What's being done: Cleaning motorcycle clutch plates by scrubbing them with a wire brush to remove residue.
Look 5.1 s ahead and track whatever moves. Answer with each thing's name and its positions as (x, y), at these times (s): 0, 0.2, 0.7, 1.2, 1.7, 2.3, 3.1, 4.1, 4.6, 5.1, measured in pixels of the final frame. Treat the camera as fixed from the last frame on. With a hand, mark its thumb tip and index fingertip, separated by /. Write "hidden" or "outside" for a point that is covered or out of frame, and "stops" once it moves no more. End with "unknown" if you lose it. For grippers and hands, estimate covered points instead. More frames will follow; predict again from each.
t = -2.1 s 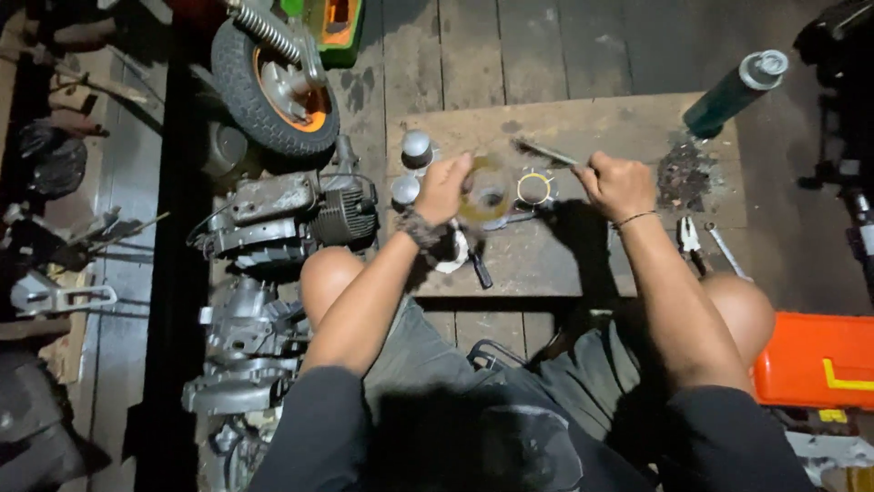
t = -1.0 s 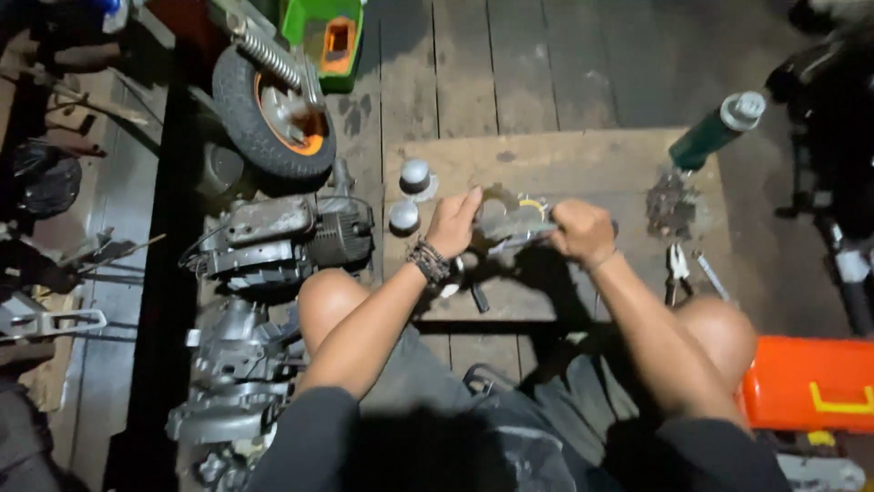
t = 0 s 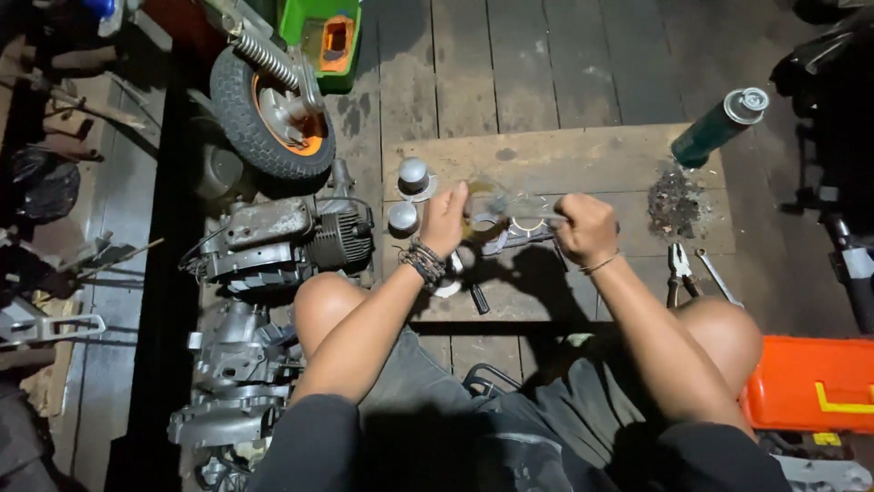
wire brush with red handle: (530, 209) (547, 192) (546, 195) (526, 212) (533, 199) (526, 217) (538, 199) (521, 212) stops
right hand: (557, 218)/(555, 213) (565, 200)/(577, 205) (561, 199)/(570, 207) (544, 218)/(552, 215) (550, 209)/(565, 215) (538, 224)/(554, 222) (556, 208)/(563, 215) (539, 222)/(555, 227) stops

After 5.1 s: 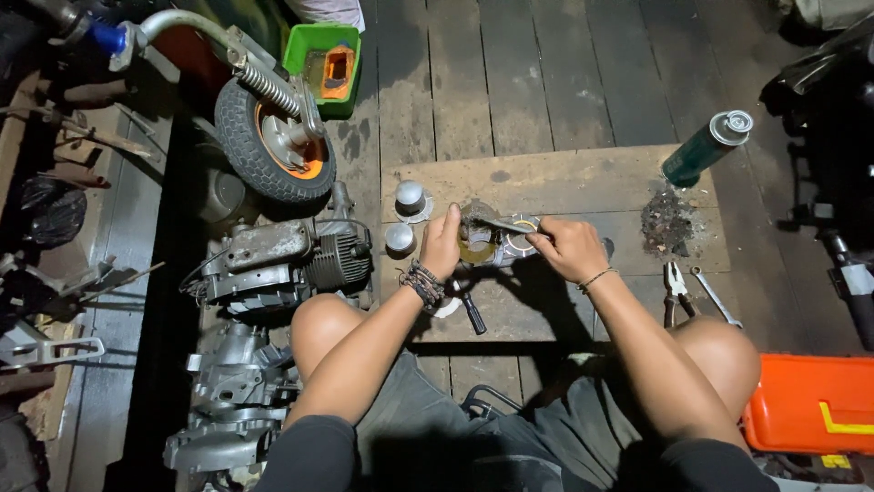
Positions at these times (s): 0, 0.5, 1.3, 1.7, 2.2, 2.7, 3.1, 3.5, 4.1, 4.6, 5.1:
wire brush with red handle: (515, 227) (514, 227) (514, 228) (543, 202) (545, 208) (531, 210) stops
left hand: (451, 207)/(463, 240) (450, 206)/(462, 240) (451, 207)/(462, 239) (433, 197)/(449, 233) (437, 200)/(452, 237) (453, 204)/(462, 238) stops
right hand: (531, 236)/(549, 241) (531, 236)/(548, 242) (531, 236)/(548, 242) (561, 216)/(579, 224) (562, 218)/(579, 228) (545, 220)/(564, 229) (544, 221)/(561, 229) stops

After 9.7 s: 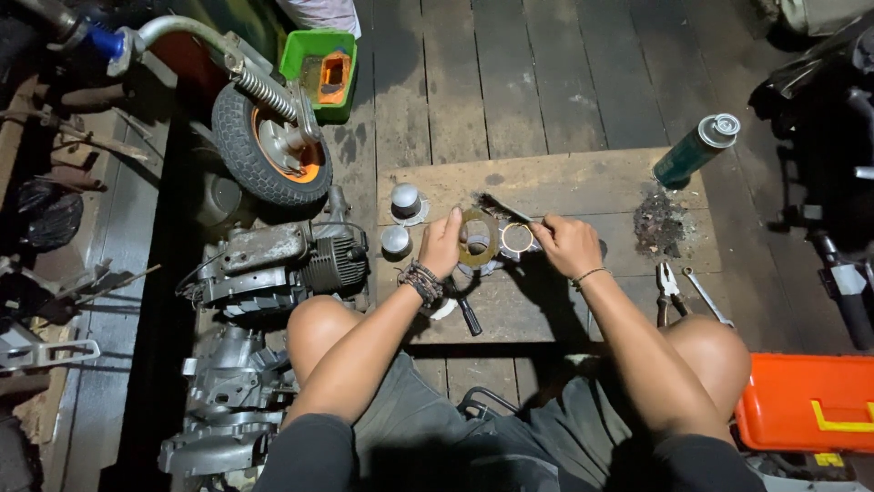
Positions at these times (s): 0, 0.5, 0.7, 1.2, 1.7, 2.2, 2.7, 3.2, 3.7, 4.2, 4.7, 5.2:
yellow-brown clutch plate ring: (475, 236) (475, 237) (475, 237) (474, 234) (467, 228) (458, 225) (465, 233) stops
wire brush with red handle: (519, 215) (519, 215) (519, 215) (526, 209) (550, 204) (545, 198) (537, 200) (555, 198) (545, 202) stops
left hand: (455, 209)/(464, 242) (455, 209)/(465, 242) (454, 209)/(464, 242) (450, 207)/(461, 241) (436, 199)/(450, 233) (421, 200)/(440, 234) (438, 208)/(451, 239) (440, 212)/(456, 242) stops
right hand: (533, 226)/(553, 239) (533, 226)/(552, 239) (534, 225)/(552, 239) (542, 219)/(561, 230) (566, 215)/(580, 223) (557, 212)/(571, 224) (553, 213)/(569, 224) (566, 215)/(577, 228) (560, 217)/(570, 233) stops

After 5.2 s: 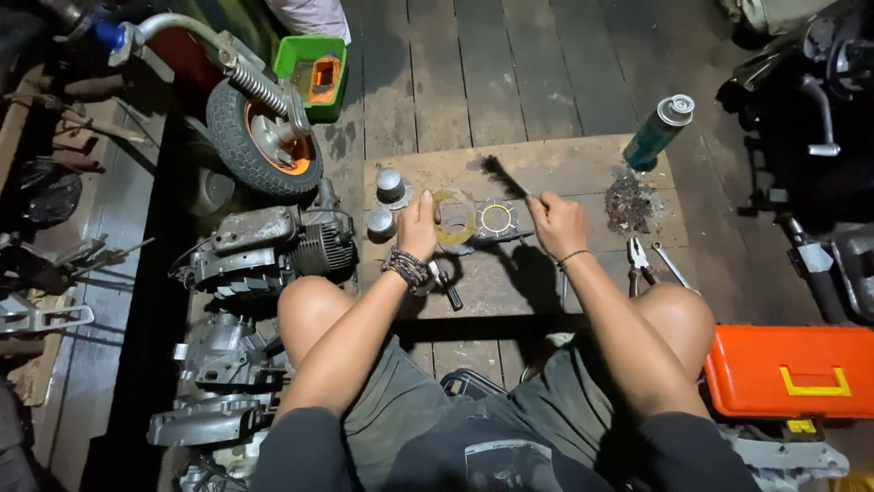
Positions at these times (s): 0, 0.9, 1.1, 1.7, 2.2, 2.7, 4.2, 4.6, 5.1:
yellow-brown clutch plate ring: (451, 217) (454, 219) (451, 216) (459, 219) (453, 216) (454, 218) (453, 220) (486, 218) (512, 209)
wire brush with red handle: (518, 186) (503, 192) (502, 192) (498, 200) (503, 198) (513, 189) (497, 214) (525, 175) (577, 156)
left hand: (426, 191)/(437, 220) (430, 195)/(440, 223) (427, 194)/(435, 221) (435, 194)/(446, 225) (432, 194)/(442, 224) (426, 194)/(440, 221) (433, 196)/(444, 226) (459, 195)/(477, 210) (317, 218)/(310, 205)
right hand: (530, 201)/(547, 217) (517, 204)/(535, 218) (517, 205)/(535, 219) (516, 211)/(532, 218) (519, 207)/(534, 217) (528, 202)/(544, 216) (512, 220)/(522, 225) (504, 210)/(518, 215) (533, 189)/(545, 198)

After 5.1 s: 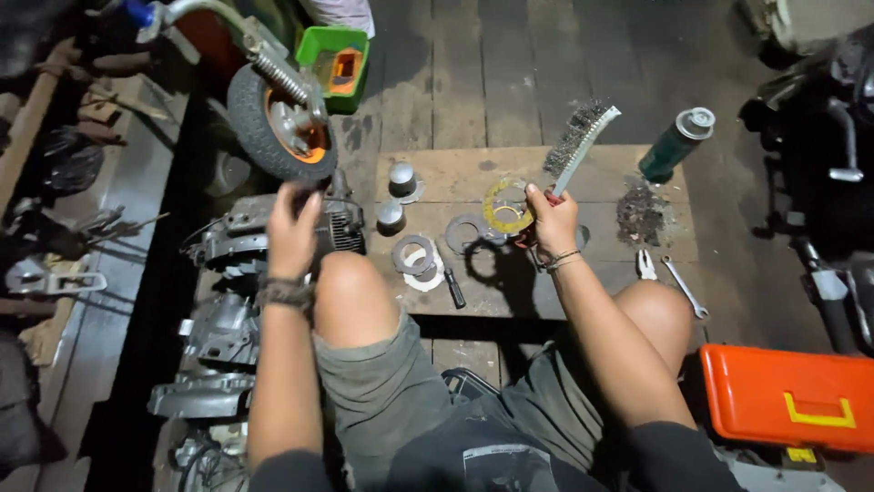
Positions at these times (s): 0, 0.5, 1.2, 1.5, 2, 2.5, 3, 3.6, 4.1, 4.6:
yellow-brown clutch plate ring: (509, 205) (500, 212) (498, 218) (500, 219) (515, 216) (513, 213) (504, 216) (502, 215) (468, 214) (472, 221)
wire brush with red handle: (576, 157) (560, 156) (557, 163) (558, 163) (579, 162) (569, 158) (561, 160) (570, 160) (507, 191) (535, 190)
left hand: (318, 199)/(312, 187) (334, 324)/(325, 318) (330, 337)/(333, 333) (323, 327)/(324, 322) (330, 303)/(332, 293) (319, 301)/(331, 302) (330, 315)/(339, 313) (487, 203)/(477, 194) (455, 202)/(449, 193) (451, 203)/(463, 206)
right hand: (531, 187)/(542, 197) (517, 192)/(527, 200) (511, 200)/(520, 208) (512, 200)/(524, 208) (529, 198)/(539, 208) (530, 200)/(534, 202) (518, 199)/(529, 203) (528, 194)/(532, 205) (524, 208)/(531, 224) (546, 206)/(551, 227)

